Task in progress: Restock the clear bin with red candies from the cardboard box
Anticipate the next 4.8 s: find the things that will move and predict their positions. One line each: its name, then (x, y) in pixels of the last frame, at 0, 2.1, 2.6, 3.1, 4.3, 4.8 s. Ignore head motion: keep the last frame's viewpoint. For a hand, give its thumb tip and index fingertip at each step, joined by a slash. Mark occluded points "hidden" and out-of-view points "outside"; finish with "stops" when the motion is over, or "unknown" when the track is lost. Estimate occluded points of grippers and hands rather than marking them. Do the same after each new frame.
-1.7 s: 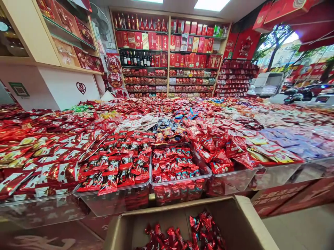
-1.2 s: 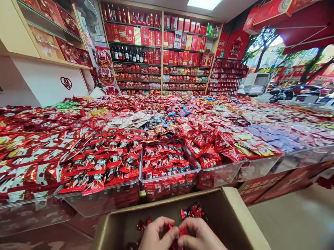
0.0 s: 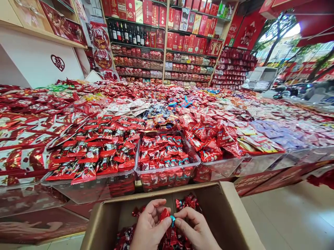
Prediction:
red wrapped candy: (164, 215) hidden hidden (161, 206) (178, 161) hidden
right hand: (176, 220)/(174, 221) (162, 156)/(160, 158) (166, 152)/(165, 152) (168, 153)/(162, 154) (184, 168)/(185, 171) (178, 149)/(178, 152)

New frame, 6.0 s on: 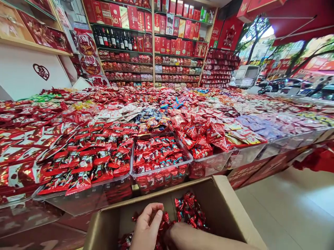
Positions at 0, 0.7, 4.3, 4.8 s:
left hand: (163, 210)/(163, 207) (172, 215)/(174, 209) unknown
right hand: outside (176, 210)/(169, 208) (144, 155)/(141, 153) (156, 176)/(151, 179)

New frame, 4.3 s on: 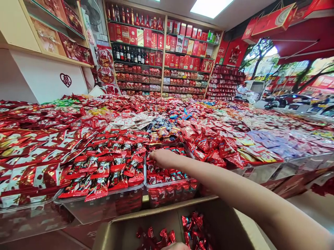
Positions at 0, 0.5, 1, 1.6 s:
right hand: (156, 164)/(153, 161) (172, 188)/(167, 190) (170, 236)/(166, 234) outside

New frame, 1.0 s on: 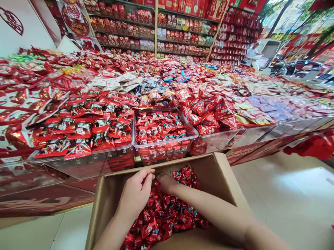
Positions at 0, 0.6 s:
left hand: (151, 175)/(155, 171) (165, 180)/(166, 174)
right hand: (159, 184)/(156, 183) (176, 197)/(169, 200)

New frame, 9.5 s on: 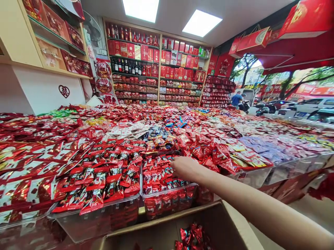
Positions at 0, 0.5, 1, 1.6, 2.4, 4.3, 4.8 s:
red wrapped candy: hidden hidden outside (184, 242) outside hidden hidden

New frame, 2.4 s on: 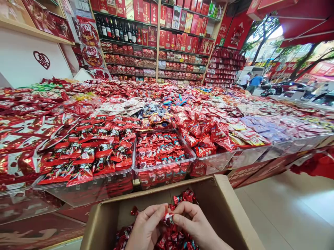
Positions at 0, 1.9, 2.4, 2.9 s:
right hand: (175, 219)/(176, 221) (149, 145)/(147, 144) unknown

